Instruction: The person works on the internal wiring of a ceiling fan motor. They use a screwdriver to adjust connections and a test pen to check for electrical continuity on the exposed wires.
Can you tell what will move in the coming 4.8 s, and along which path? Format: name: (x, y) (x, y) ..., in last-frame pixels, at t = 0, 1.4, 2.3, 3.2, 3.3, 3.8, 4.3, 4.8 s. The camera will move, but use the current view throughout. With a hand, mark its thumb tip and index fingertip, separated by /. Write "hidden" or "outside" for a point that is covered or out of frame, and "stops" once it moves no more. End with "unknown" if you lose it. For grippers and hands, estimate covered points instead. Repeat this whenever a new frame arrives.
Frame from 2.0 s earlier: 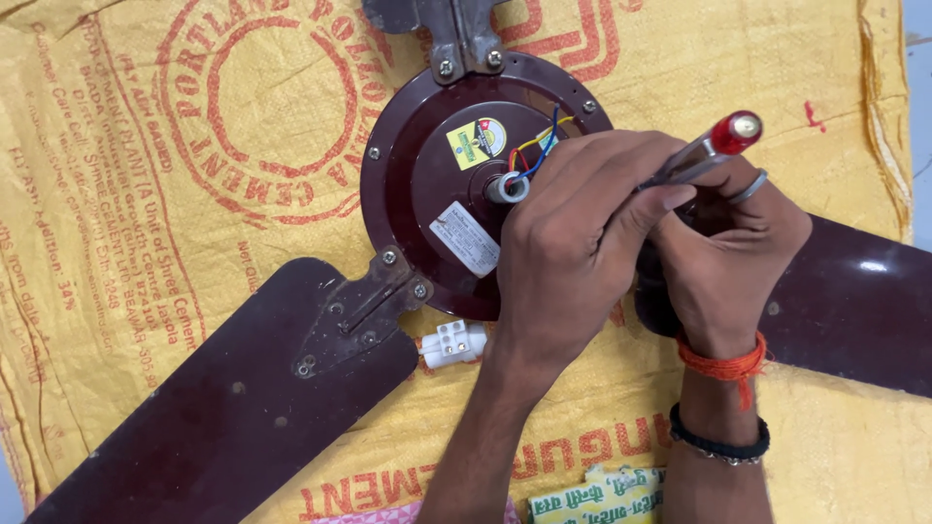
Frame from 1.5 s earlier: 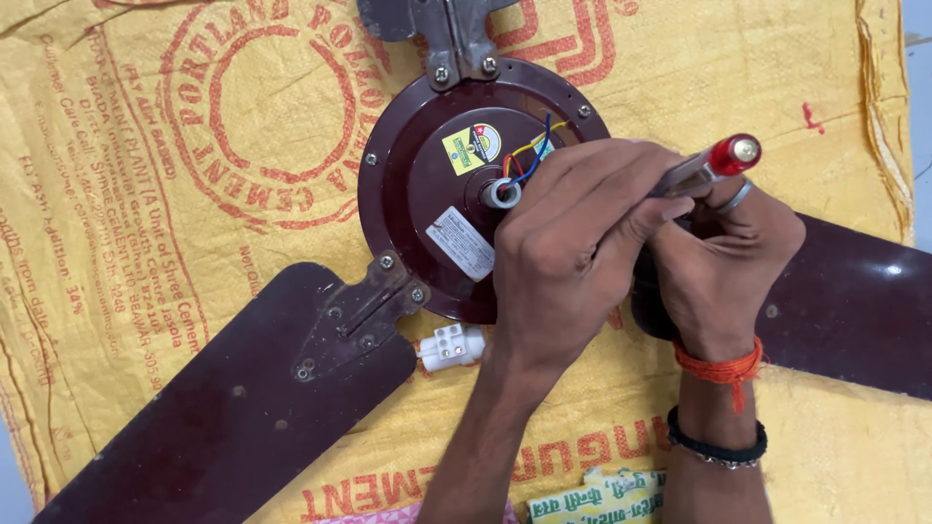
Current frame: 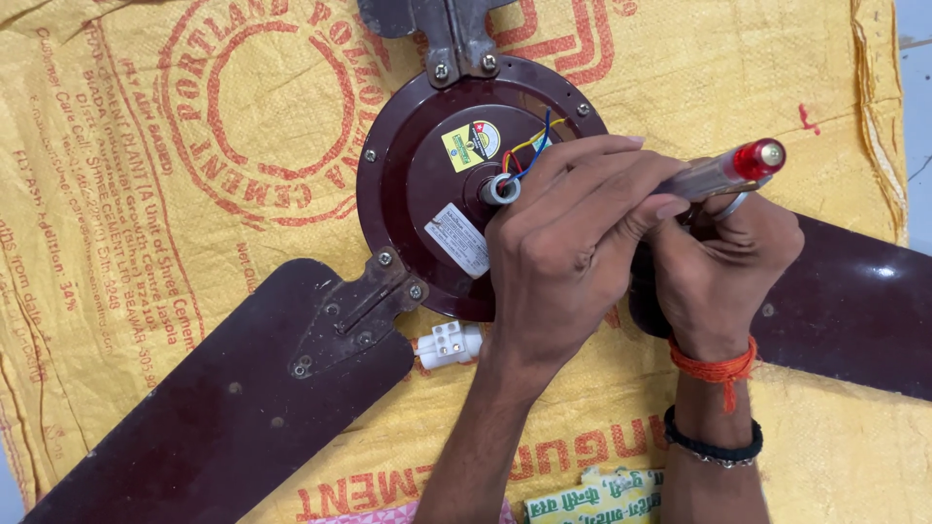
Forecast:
tester screwdriver with red cap: (699, 179) (690, 192) (675, 182) (682, 164) (682, 166) (694, 163) (684, 181) (683, 167)
left hand: (676, 199)/(666, 169) (697, 216)/(684, 176) (693, 204)/(670, 174) (682, 193)/(670, 158) (683, 191)/(670, 164) (688, 197)/(671, 165) (697, 211)/(673, 170) (688, 197)/(670, 171)
right hand: (661, 190)/(677, 229) (662, 195)/(666, 212) (646, 194)/(656, 200) (650, 189)/(654, 218) (648, 187)/(659, 219) (651, 183)/(653, 214) (642, 195)/(653, 192) (646, 186)/(660, 206)

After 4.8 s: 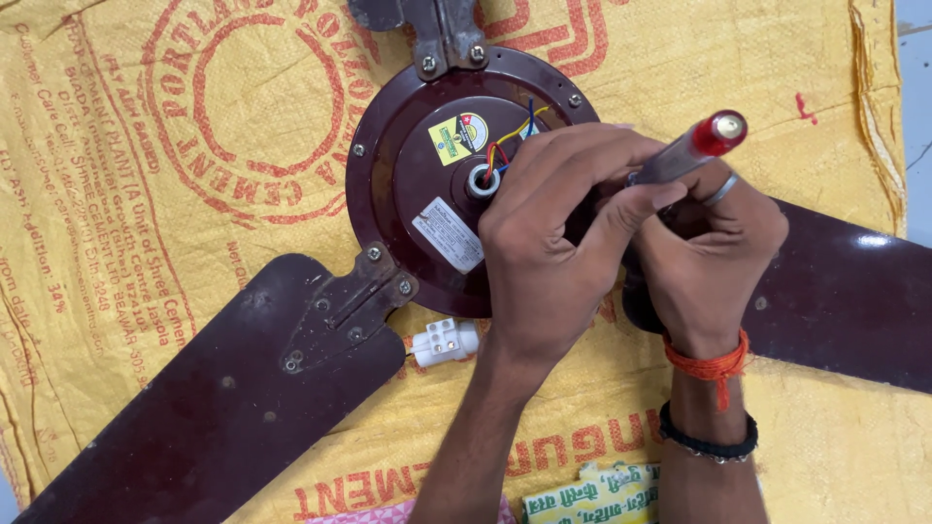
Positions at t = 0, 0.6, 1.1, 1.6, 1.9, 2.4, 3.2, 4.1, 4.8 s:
tester screwdriver with red cap: (671, 162) (670, 164) (686, 157) (678, 164) (673, 164) (679, 172) (651, 160) (678, 167) (665, 168)
right hand: (636, 181)/(651, 201) (635, 182)/(646, 190) (641, 181)/(649, 214) (649, 177)/(656, 202) (633, 181)/(652, 190) (635, 183)/(641, 186) (637, 182)/(647, 192) (655, 179)/(658, 196) (641, 188)/(649, 195)

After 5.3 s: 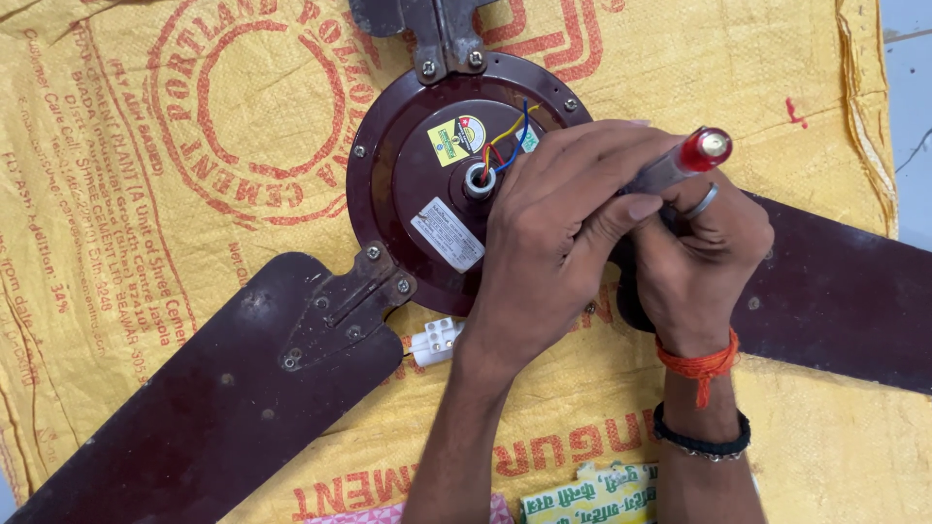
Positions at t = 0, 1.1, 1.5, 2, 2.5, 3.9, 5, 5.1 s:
tester screwdriver with red cap: (660, 175) (659, 158) (666, 157) (670, 163) (673, 166) (666, 159) (757, 125) (780, 121)
left hand: (658, 197)/(658, 156) (656, 184)/(640, 157) (660, 181)/(644, 158) (682, 181)/(673, 145) (688, 184)/(666, 149) (688, 192)/(662, 148) (601, 168)/(630, 130) (593, 194)/(628, 156)
right hand: (635, 183)/(647, 208) (629, 177)/(640, 195) (633, 179)/(648, 184) (643, 174)/(646, 182) (650, 176)/(652, 179) (640, 173)/(644, 171) (667, 155)/(685, 116) (685, 152)/(701, 114)

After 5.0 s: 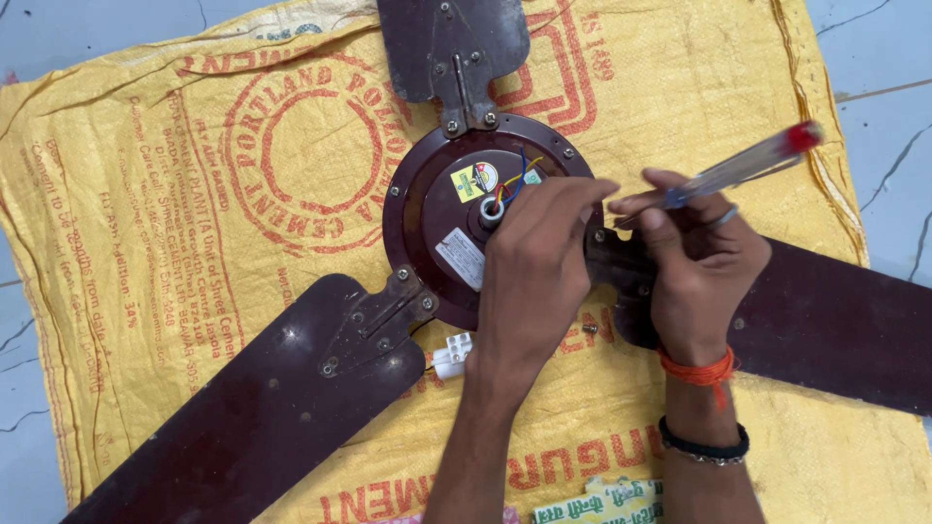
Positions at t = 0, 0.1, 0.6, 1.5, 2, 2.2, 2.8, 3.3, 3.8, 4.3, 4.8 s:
tester screwdriver with red cap: (714, 179) (731, 175) (725, 168) (729, 167) (728, 169) (729, 165) (748, 165) (748, 164) (744, 202) (670, 191) (654, 192)
small metal screw: (599, 236) (599, 236) hidden hidden (611, 243) (614, 245) (629, 240) (612, 321) (597, 394) stops
left hand: (586, 214)/(606, 182) (581, 237)/(607, 204) (585, 255)/(611, 231) (595, 248)/(613, 226) (608, 241)/(611, 226) (621, 247)/(606, 228) (619, 249)/(627, 232) (618, 347)/(620, 324) (507, 202)/(500, 180) (511, 201)/(498, 160) (501, 198)/(506, 164)
right hand: (644, 206)/(655, 174) (658, 202)/(667, 172) (661, 197)/(666, 174) (664, 195)/(667, 172) (664, 195)/(667, 173) (664, 195)/(668, 172) (680, 193)/(683, 170) (679, 192)/(682, 170) (662, 208)/(662, 205) (612, 223)/(623, 217) (603, 222)/(614, 212)

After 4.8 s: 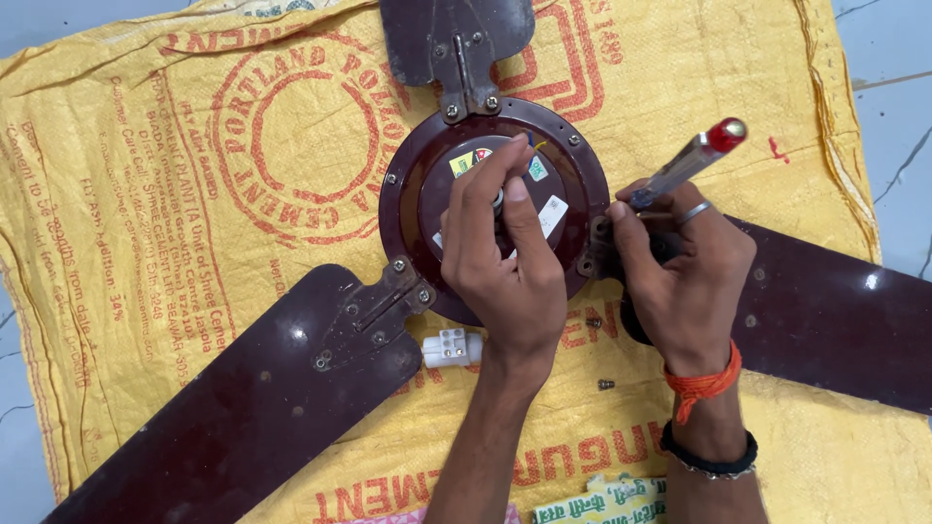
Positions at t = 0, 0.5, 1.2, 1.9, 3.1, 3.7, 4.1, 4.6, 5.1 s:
tester screwdriver with red cap: (674, 173) (693, 161) (692, 164) (659, 242) (606, 321) (668, 213) (671, 207) (660, 242) (635, 217)
maroon ceiling fan motor with blades: (494, 211) (495, 212) (499, 210) (498, 212) (481, 233) (461, 236) stops
maroon fan blade: (815, 313) (831, 309) (792, 355) stops
left hand: (514, 178)/(519, 142) (513, 180)/(522, 145) (517, 176)/(526, 143) (524, 174)/(528, 146) (479, 193)/(480, 150) (470, 183)/(468, 141) (474, 179)/(479, 139) (486, 185)/(492, 151) (488, 180)/(490, 148)
right hand: (618, 205)/(631, 194) (642, 195)/(656, 184) (633, 204)/(647, 200) (615, 227)/(622, 210) (569, 347)/(571, 329) (595, 222)/(599, 217) (599, 222)/(603, 217) (605, 214)/(605, 203) (601, 218)/(608, 217)

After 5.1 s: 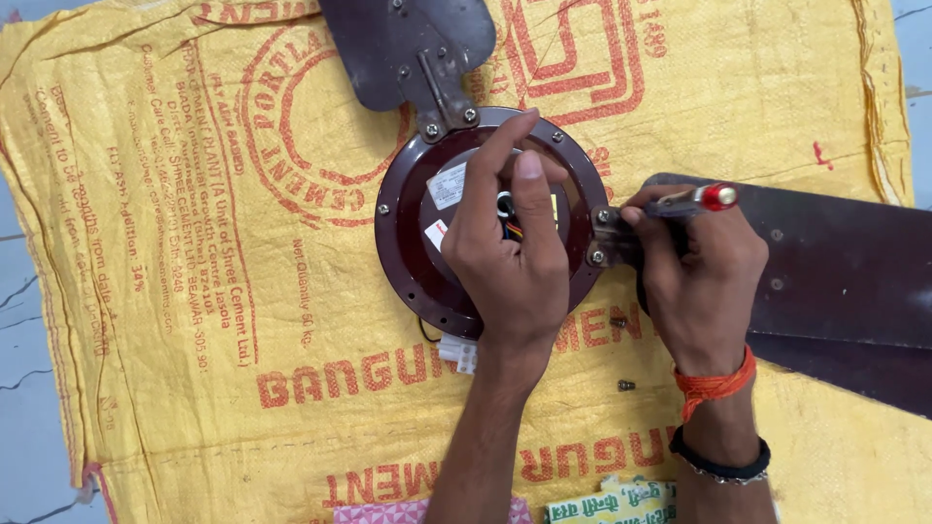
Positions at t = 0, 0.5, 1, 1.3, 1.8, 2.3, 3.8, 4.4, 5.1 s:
tester screwdriver with red cap: (674, 205) (708, 195) (687, 200) (682, 208) (678, 194) (689, 216) (668, 219) stops
left hand: (527, 159)/(532, 125) (556, 158)/(554, 131) (601, 187)/(622, 157) (657, 207)/(652, 157) (676, 212)/(673, 154) (663, 219)/(686, 173) (625, 251)/(606, 225) (598, 236)/(603, 209) (657, 250)/(671, 205)
right hand: (638, 205)/(645, 203) (650, 200)/(651, 199) (624, 234)/(630, 220) (634, 234)/(636, 226) (636, 226)/(648, 243) (643, 244)/(652, 252) (630, 242)/(631, 227) (625, 241)/(636, 233) (636, 245)/(641, 239)

